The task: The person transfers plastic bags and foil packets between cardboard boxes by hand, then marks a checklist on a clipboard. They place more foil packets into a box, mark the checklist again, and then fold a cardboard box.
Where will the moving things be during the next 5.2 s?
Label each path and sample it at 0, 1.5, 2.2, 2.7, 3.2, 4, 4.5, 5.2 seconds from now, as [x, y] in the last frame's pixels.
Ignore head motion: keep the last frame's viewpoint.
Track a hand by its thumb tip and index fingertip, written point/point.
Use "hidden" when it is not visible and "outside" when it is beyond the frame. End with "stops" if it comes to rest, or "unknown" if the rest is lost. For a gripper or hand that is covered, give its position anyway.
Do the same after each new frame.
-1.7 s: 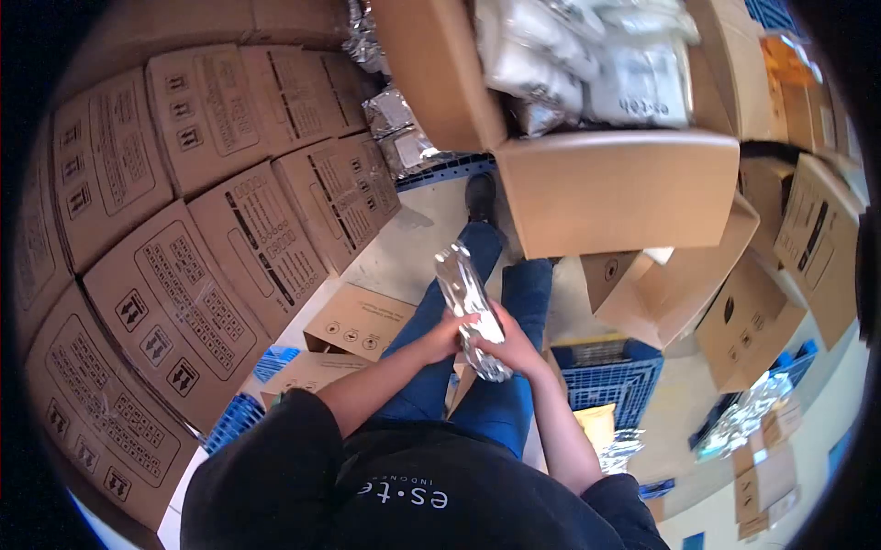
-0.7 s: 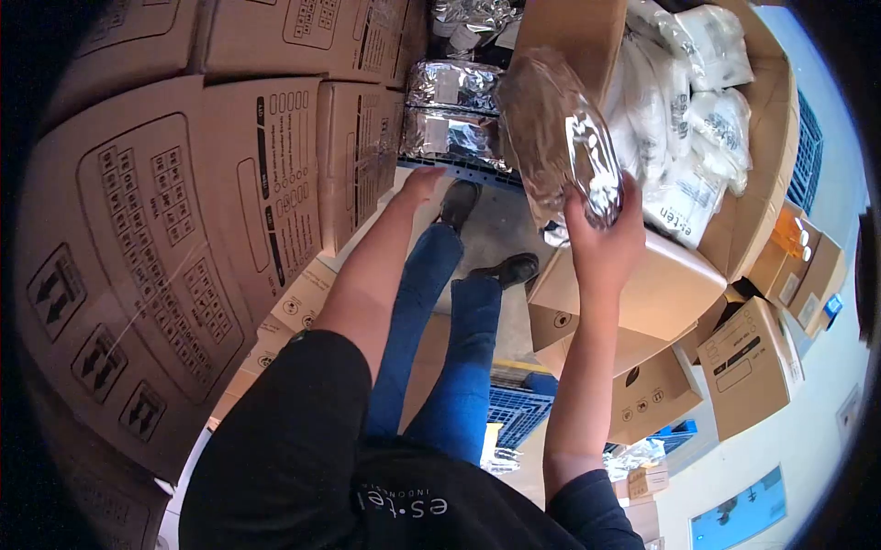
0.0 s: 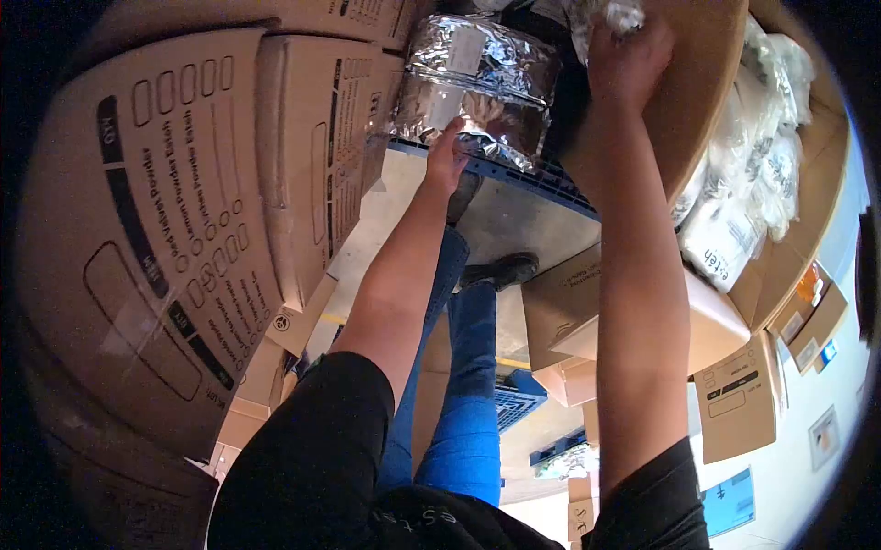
silver foil packet: [606, 19] [505, 430] [531, 299] [523, 294] [515, 289] stops
silver foil packet: [482, 58] outside [470, 392] [602, 415] [580, 336] hidden hidden hidden
silver foil packet: [471, 121] [471, 121] [471, 121] [471, 121] [471, 121] [449, 109] [435, 101] [480, 192]
left hand: [457, 123]/[458, 131] [458, 9]/[457, 22] [470, 426]/[462, 394] [605, 406]/[615, 372] [521, 344]/[528, 337] [416, 289]/[420, 281] [456, 143]/[469, 97] [450, 139]/[452, 112]
right hand: [601, 19]/[642, 10] [543, 443]/[538, 424] [555, 315]/[544, 334] [589, 415]/[585, 395] [583, 315]/[583, 337] [575, 342]/[573, 338] [468, 272]/[475, 254] [482, 191]/[483, 183]

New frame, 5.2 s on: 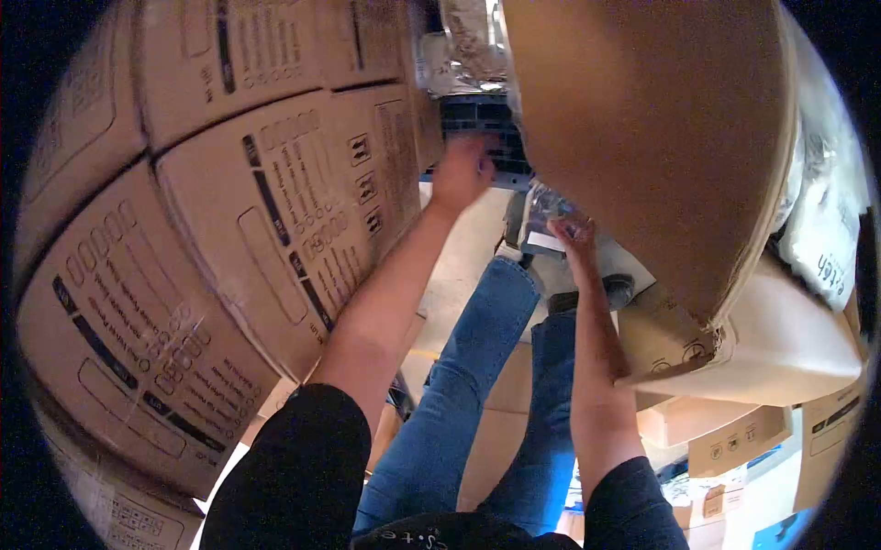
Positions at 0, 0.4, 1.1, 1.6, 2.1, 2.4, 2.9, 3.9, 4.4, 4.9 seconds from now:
silver foil packet: [551, 220] [527, 261] [703, 462] [695, 372] [694, 373] [697, 375] stops
silver foil packet: [475, 44] outside [592, 394] [579, 398] [625, 418] [638, 426] [689, 461] [669, 370] [669, 369] [648, 347]
left hand: [494, 168]/[490, 136] [488, 68]/[474, 50] [568, 381]/[554, 376] [549, 443]/[531, 401] [599, 467]/[583, 461] [615, 479]/[595, 476] [668, 476]/[683, 433] [658, 357]/[659, 349] [690, 403]/[696, 397] [667, 398]/[670, 394]
right hand: [549, 221]/[552, 209] [546, 261]/[558, 245] [680, 476]/[687, 472] [697, 369]/[705, 372] [687, 365]/[709, 370] [689, 365]/[710, 374] [691, 458]/[683, 455] [664, 366]/[665, 389] [685, 379]/[685, 398] [685, 352]/[700, 344]

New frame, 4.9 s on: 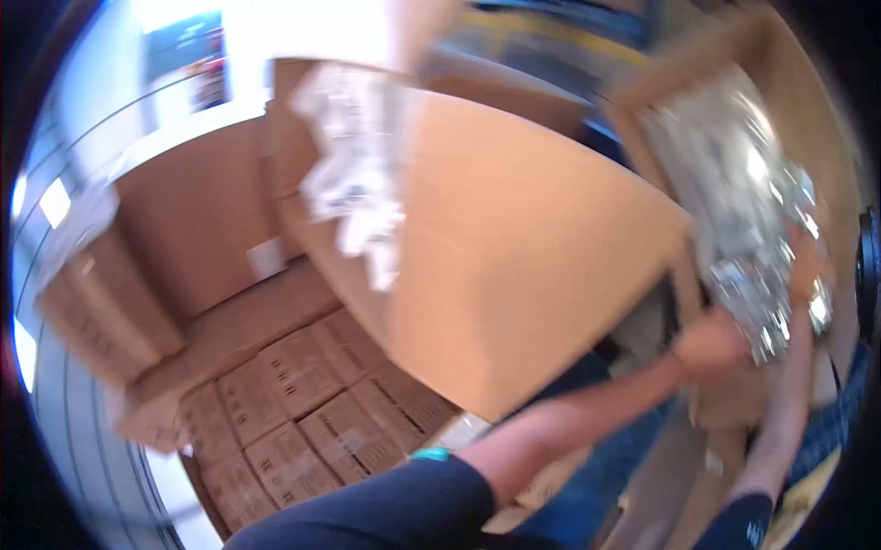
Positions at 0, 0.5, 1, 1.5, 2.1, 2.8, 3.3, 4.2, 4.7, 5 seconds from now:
silver foil packet: [754, 302] [764, 304] [763, 347] stops
silver foil packet: hidden hidden [396, 285] [442, 281] [496, 368] outside hidden hidden hidden hidden
left hand: [728, 355]/[735, 345] [697, 410]/[710, 395] [475, 339]/[458, 327] [442, 272]/[432, 270] [490, 381]/[501, 376] outside/[265, 548] unknown
right hand: [793, 249]/[790, 220] [772, 280]/[786, 259] [547, 544]/[584, 501] [561, 522]/[589, 470] [570, 508]/[605, 463] outside unknown

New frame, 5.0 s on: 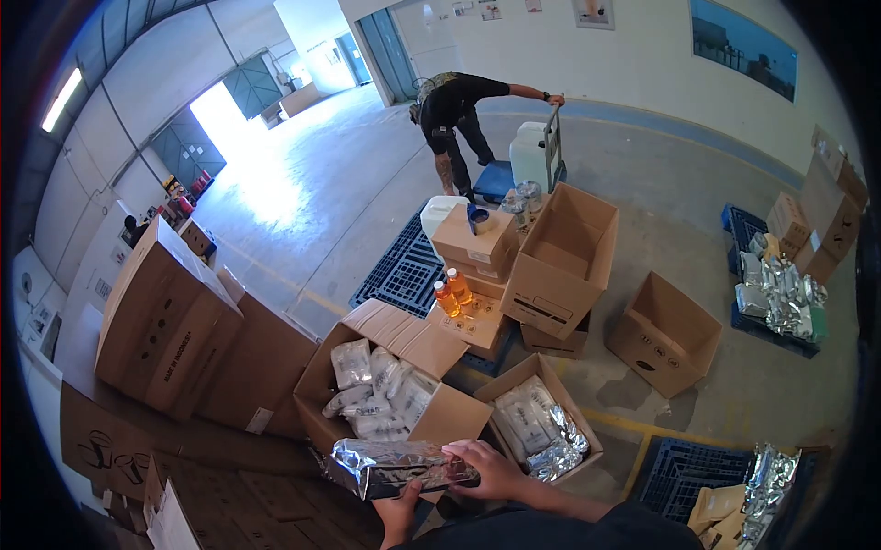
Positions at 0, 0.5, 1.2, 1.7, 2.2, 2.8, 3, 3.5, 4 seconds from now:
silver foil packet: [403, 467] [400, 464] [415, 470] [423, 474] [396, 458] [505, 404] [521, 399] [529, 411] [575, 355]
left hand: [415, 480]/[390, 461] [425, 477]/[395, 456] [438, 485]/[369, 464] [425, 480]/[377, 459] [398, 464]/[347, 448] [503, 404]/[439, 422] [518, 406]/[463, 422] [531, 409]/[469, 440] [583, 347]/[521, 375]
right hand: [454, 486]/[449, 448] [453, 483]/[442, 442] [463, 493]/[456, 456] [492, 531]/[499, 503] [477, 512]/[479, 484] [792, 228]/[785, 182] [771, 157]/[765, 131] [758, 148]/[747, 125] [760, 173]/[753, 152]

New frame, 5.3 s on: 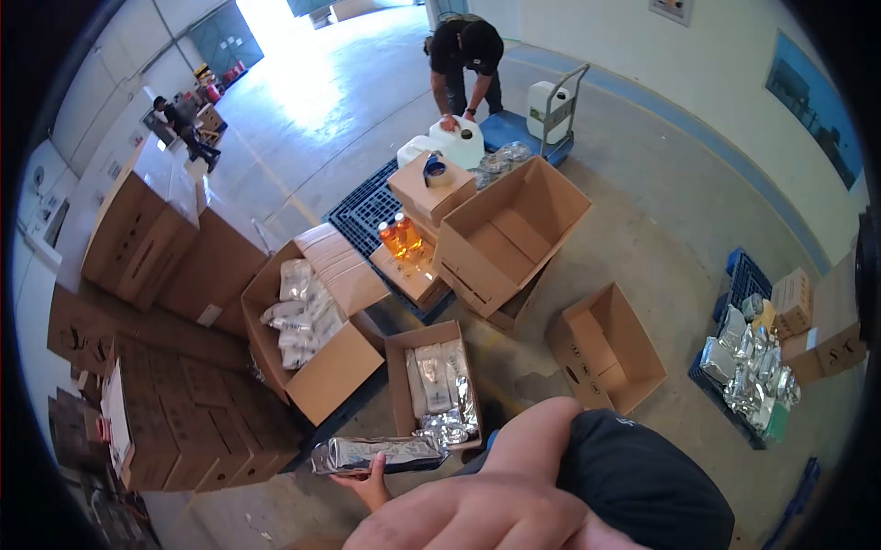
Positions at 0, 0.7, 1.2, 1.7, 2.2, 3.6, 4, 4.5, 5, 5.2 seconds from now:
silver foil packet: [379, 455] [370, 449] [376, 326] [373, 315] [366, 342] [388, 309] [385, 331] [391, 310] [391, 246] [380, 179]
empty printed cardboard box: [511, 235] [514, 233] [529, 165] [516, 120] [503, 138] [523, 117] [496, 128] [495, 131] [520, 173] [518, 221]
left hand: [379, 457]/[329, 465] [362, 445]/[324, 469] [367, 323]/[335, 342] [362, 311]/[331, 336] [358, 337]/[319, 369] [383, 302]/[343, 336] [381, 326]/[344, 360] [388, 303]/[346, 333] [398, 240]/[347, 264] [394, 174]/[340, 191]
right hand: [665, 539]/outside [470, 267]/[479, 248] [559, 106]/[561, 110] [544, 79]/[550, 83] [530, 97]/[542, 107] [514, 55]/[525, 62] [481, 59]/[492, 68] [484, 65]/[493, 73] [514, 134]/[529, 142] [514, 196]/[527, 198]

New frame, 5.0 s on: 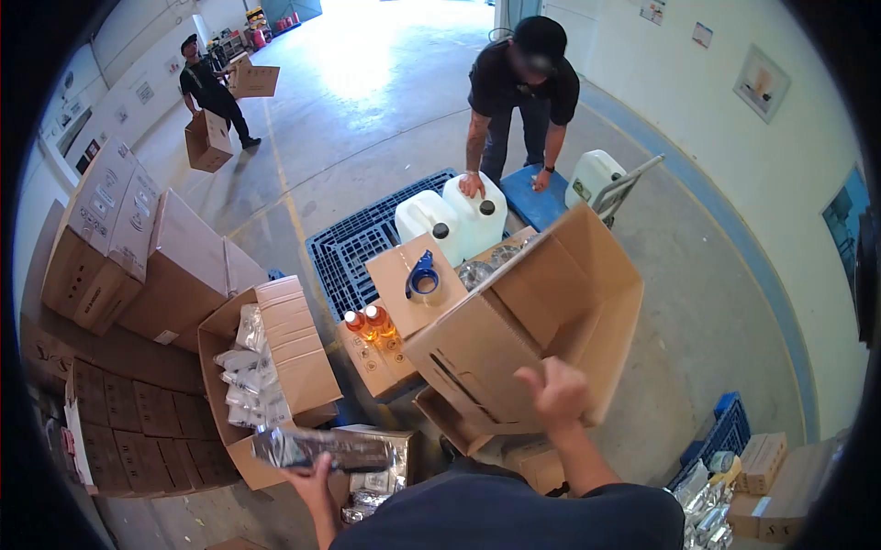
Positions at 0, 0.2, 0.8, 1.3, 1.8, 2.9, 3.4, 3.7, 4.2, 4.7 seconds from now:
silver foil packet: [322, 450] [307, 395] [366, 273] [378, 338] [340, 425] [377, 519] [355, 500] [357, 502] stops
empty printed cardboard box: [530, 326] [506, 373] [501, 403] [499, 394] stops
left hand: [327, 457]/[271, 454] [323, 404]/[256, 395] [416, 281]/[276, 286] [437, 362]/[299, 339] [345, 430]/[282, 419] outside outside outside [329, 515]/[314, 513] [334, 510]/[330, 506]
right hand: [529, 364]/[546, 376] [494, 427]/[512, 426] [498, 386]/[499, 373] [479, 277]/[435, 307] [413, 421]/[422, 428] [378, 522]/[383, 508] [366, 505]/[353, 491] [366, 508]/[353, 491] [358, 503]/[356, 490] [361, 493]/[363, 489]

